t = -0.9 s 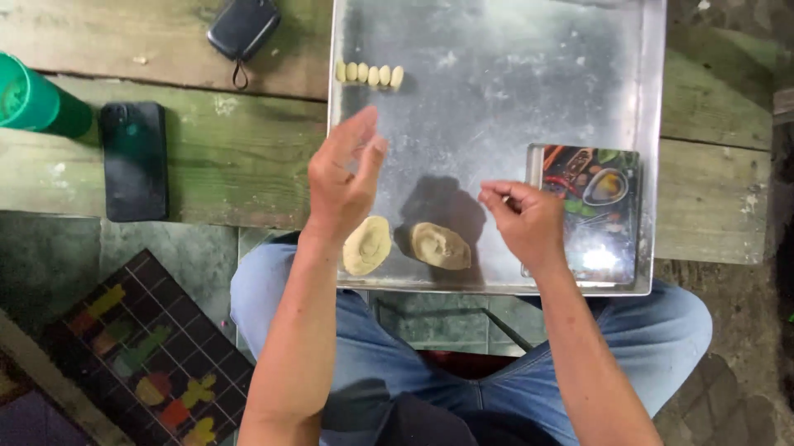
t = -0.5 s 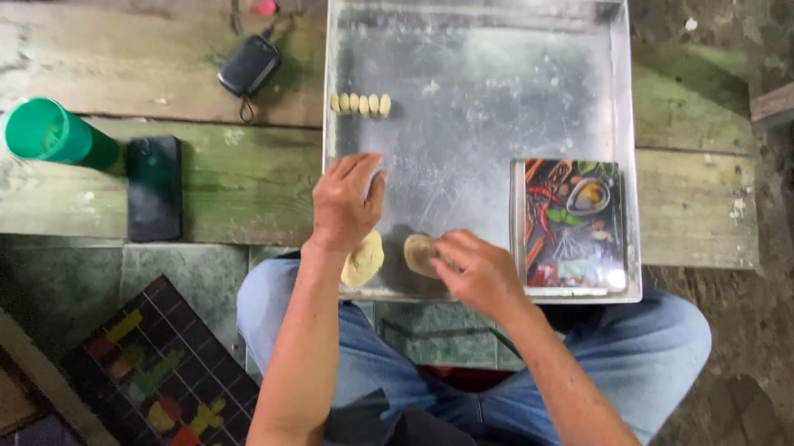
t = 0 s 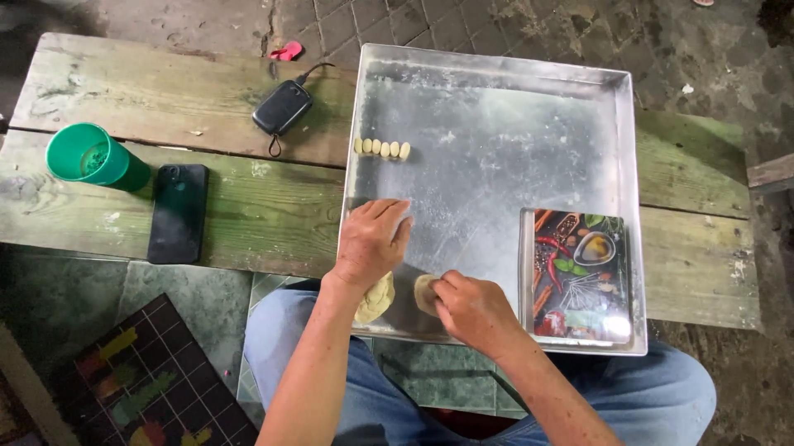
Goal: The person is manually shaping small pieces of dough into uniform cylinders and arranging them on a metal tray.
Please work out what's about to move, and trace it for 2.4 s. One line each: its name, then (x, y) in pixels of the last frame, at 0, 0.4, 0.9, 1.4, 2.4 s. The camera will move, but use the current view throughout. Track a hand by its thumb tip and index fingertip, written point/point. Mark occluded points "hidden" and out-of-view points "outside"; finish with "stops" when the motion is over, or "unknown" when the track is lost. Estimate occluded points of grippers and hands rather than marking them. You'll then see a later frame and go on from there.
small pale dough piece: hidden hidden (517, 302) (550, 299) (564, 297)
large oval dough lump: (433, 295) (440, 290) (443, 293) (448, 294) (462, 299)
left hand: (413, 222)/(411, 209) (430, 297)/(426, 283) (430, 289)/(429, 278) (435, 291)/(441, 279) (447, 292)/(452, 278)
right hand: (438, 304)/(438, 294) (434, 292)/(446, 292) (510, 306)/(509, 295) (553, 293)/(555, 289) (722, 357)/(728, 351)

